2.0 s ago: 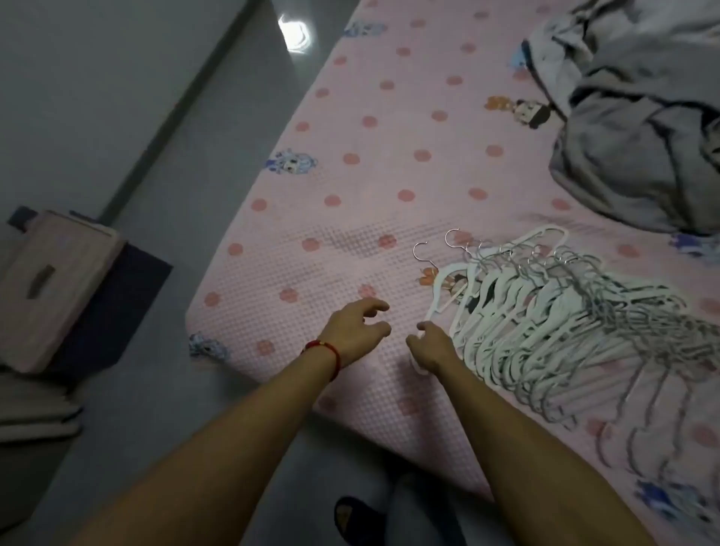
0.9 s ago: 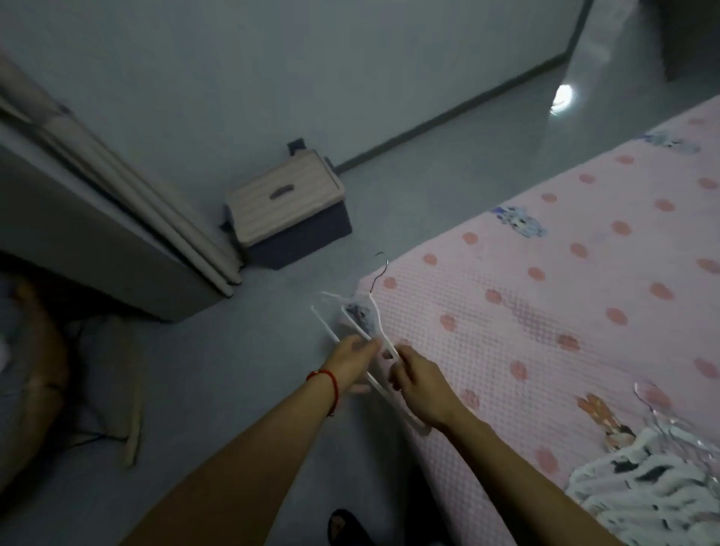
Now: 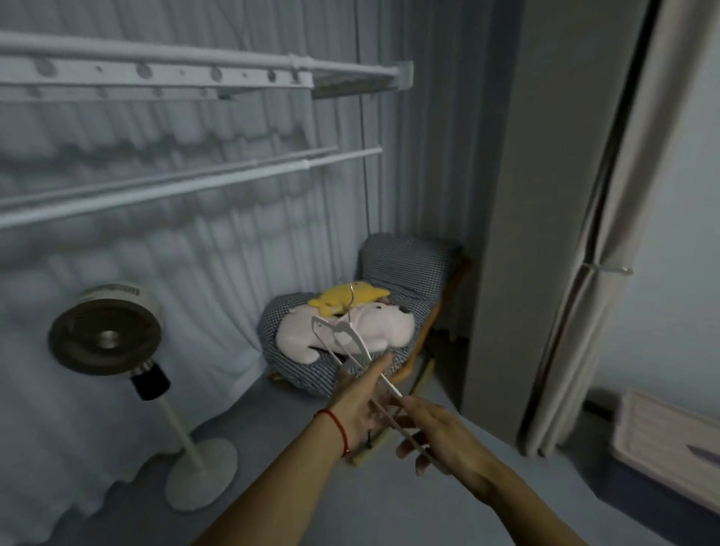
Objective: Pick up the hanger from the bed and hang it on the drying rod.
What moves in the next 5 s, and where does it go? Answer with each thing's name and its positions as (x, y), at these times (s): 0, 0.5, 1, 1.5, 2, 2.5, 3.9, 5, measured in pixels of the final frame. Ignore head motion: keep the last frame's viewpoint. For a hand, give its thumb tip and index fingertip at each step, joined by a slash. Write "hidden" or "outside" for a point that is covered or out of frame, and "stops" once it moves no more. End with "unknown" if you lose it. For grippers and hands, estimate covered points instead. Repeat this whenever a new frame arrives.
white plastic hanger: (366, 366) (364, 234) (330, 193) (317, 200) (324, 219) stops
left hand: (396, 354)/(367, 357) (332, 245)/(306, 231) (285, 192)/(269, 164) (284, 195)/(277, 173) (330, 196)/(331, 178) (485, 281)/(488, 272) unknown
right hand: (405, 392)/(381, 401) (376, 250)/(361, 259) (336, 198)/(324, 212) (329, 215)/(322, 232) (347, 220)/(341, 241) (490, 292)/(481, 298) unknown

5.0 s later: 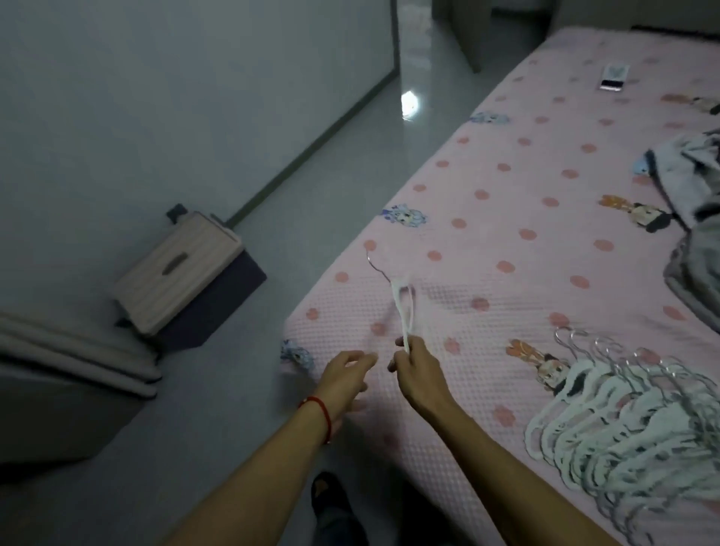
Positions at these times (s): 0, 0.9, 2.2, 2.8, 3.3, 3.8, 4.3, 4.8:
white plastic hanger: (403, 316) outside hidden hidden hidden hidden hidden hidden
left hand: (378, 354)/(371, 357) outside unknown
right hand: (400, 351)/(396, 342) outside unknown

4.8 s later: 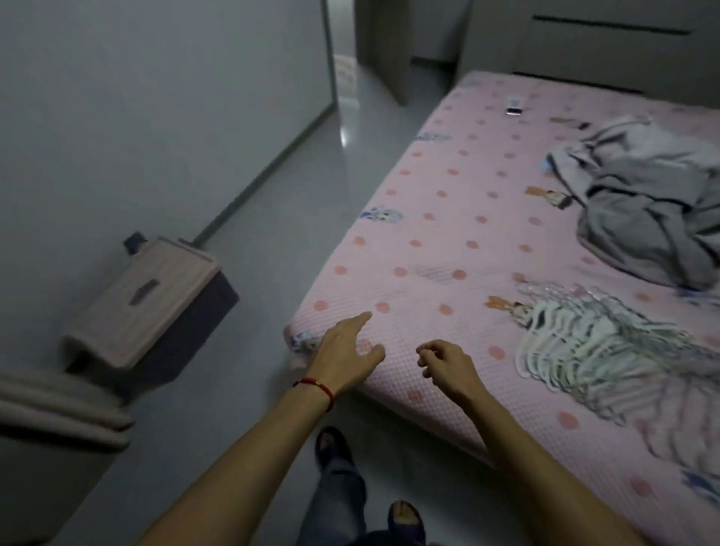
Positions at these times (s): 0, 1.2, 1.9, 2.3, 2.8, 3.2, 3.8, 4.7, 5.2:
white plastic hanger: (531, 337) (533, 316) (385, 287) (180, 431) outside hidden hidden hidden hidden
left hand: (382, 345)/(368, 313) (490, 307)/(481, 304) (407, 292)/(389, 314) (263, 429)/(243, 430) outside outside unknown
right hand: (423, 350)/(417, 354) (488, 351)/(491, 359) (407, 336)/(407, 342) (200, 383)/(187, 346) outside unknown

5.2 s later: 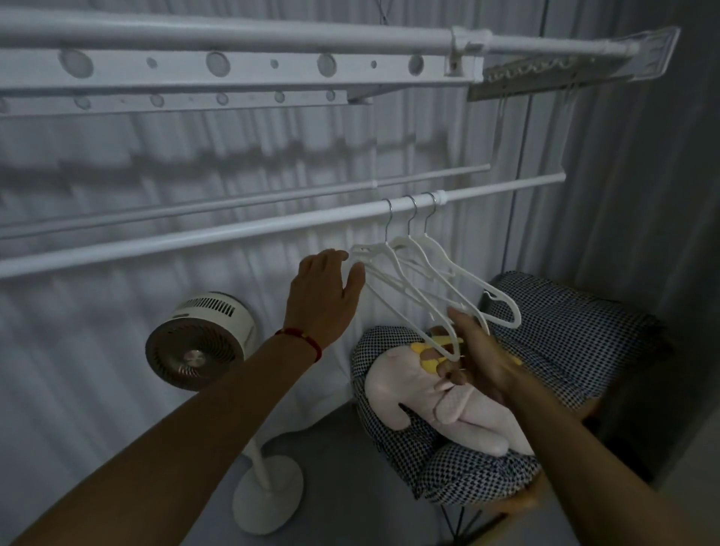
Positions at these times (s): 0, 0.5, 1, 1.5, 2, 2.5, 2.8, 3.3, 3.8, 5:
left hand: (359, 266)/(346, 260) (518, 482)/(521, 463) unknown
right hand: (449, 307)/(426, 336) outside unknown

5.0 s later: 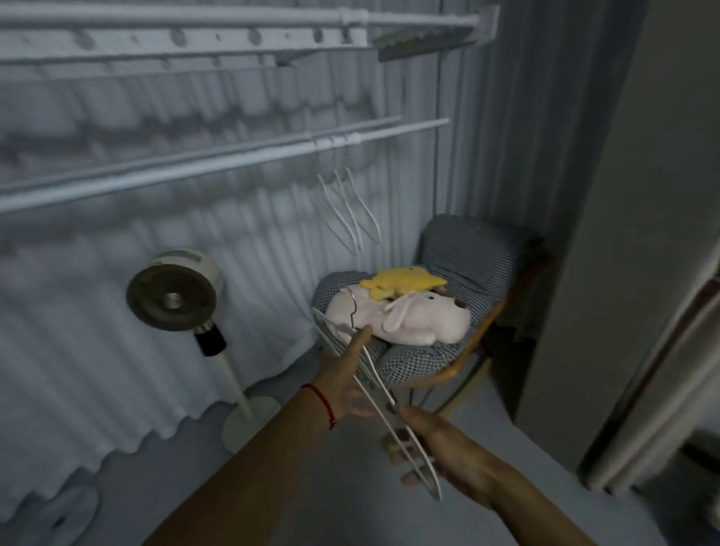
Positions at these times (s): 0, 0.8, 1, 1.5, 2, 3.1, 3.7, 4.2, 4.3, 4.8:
white plastic hanger: (374, 388) (312, 210) stops
left hand: (380, 324)/(364, 348) (247, 183)/(241, 151) (248, 192)/(244, 153) (278, 205)/(278, 171) (561, 412)/(569, 384) unknown
right hand: (399, 400)/(381, 414) (321, 193)/(318, 204) (320, 199)/(319, 211) (343, 217)/(345, 248) (582, 409)/(577, 405) unknown

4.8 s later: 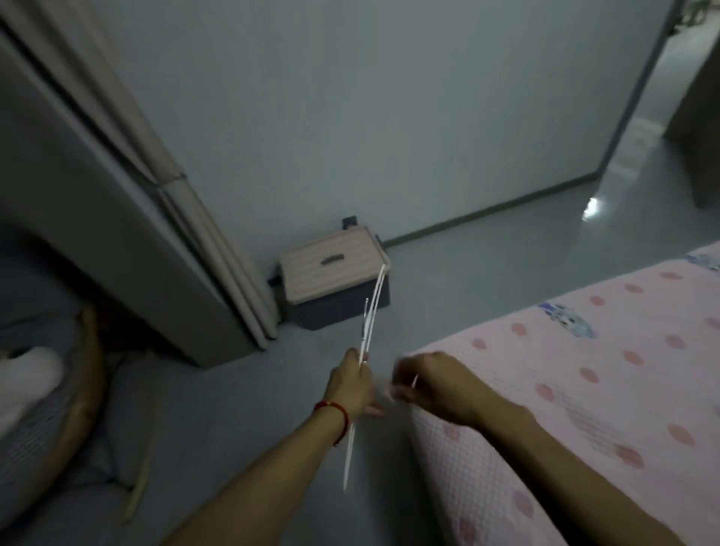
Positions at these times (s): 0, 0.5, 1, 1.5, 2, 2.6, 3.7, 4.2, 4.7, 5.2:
white plastic hanger: (364, 366) outside outside outside outside outside hidden hidden hidden hidden
left hand: (363, 364)/(370, 359) (3, 482)/(17, 459) outside outside unknown
right hand: (391, 389)/(397, 381) outside outside outside outside outside (515, 538)/(511, 520) outside outside (589, 536)/outside

